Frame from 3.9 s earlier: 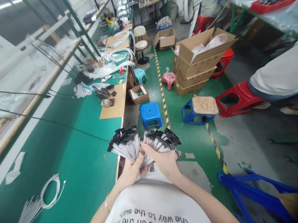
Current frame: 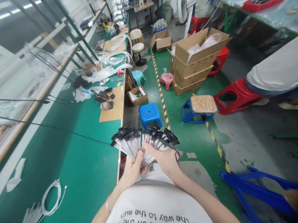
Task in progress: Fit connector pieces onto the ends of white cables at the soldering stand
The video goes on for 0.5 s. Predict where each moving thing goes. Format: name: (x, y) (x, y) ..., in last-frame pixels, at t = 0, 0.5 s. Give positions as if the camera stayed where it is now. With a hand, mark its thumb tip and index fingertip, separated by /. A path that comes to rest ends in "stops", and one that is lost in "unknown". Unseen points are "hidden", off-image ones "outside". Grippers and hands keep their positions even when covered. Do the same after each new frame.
left hand: (142, 151)/(144, 155) (143, 154)/(145, 162)

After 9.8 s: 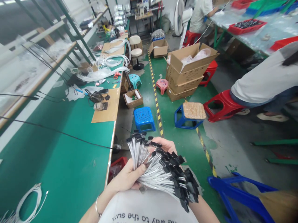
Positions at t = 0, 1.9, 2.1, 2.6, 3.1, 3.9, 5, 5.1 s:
bundle of white cables with black connectors: (158, 170) (157, 168) (158, 168) (159, 170) (161, 176) (158, 177) (155, 174) (156, 174)
left hand: (144, 167)/(149, 157) (145, 161)/(145, 164) (146, 161)/(145, 164) (149, 163)/(145, 168) (148, 167)/(147, 168) (144, 167)/(146, 165) (144, 165)/(143, 167) (144, 165)/(143, 169)
right hand: (149, 152)/(149, 147) (157, 153)/(152, 148) (159, 155)/(153, 147) (171, 146)/(157, 148) (161, 155)/(163, 156) (147, 153)/(150, 145) (154, 148)/(155, 149) (153, 150)/(155, 150)

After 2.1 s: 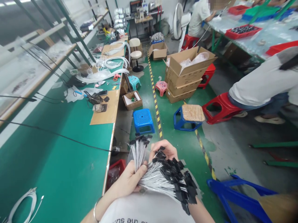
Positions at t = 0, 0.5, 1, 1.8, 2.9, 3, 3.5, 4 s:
bundle of white cables with black connectors: (158, 173) (159, 176) (161, 181) (158, 183) (156, 179) (156, 180) (157, 185) (159, 190)
left hand: (146, 165)/(145, 168) (149, 168)/(145, 173) (148, 172)/(147, 172) (144, 172)/(145, 169) (143, 170)/(142, 171) (144, 170)/(143, 174) (142, 173)/(147, 170) (146, 176)/(149, 172)
right hand: (159, 160)/(154, 151) (171, 151)/(157, 153) (162, 160)/(163, 161) (147, 158)/(149, 149) (154, 153)/(155, 153) (153, 155)/(155, 154) (160, 167)/(161, 165) (153, 164)/(152, 158)

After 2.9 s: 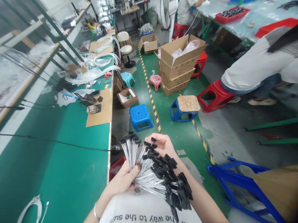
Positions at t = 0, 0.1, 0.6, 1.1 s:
bundle of white cables with black connectors: (152, 173) (153, 174) (153, 179) (156, 184)
left hand: (139, 166)/(140, 167) (140, 167)/(141, 169) (137, 169)/(145, 166) (143, 172)/(147, 167)
right hand: (147, 149)/(149, 148) (147, 150)/(150, 149) (153, 162)/(155, 159) (146, 159)/(147, 154)

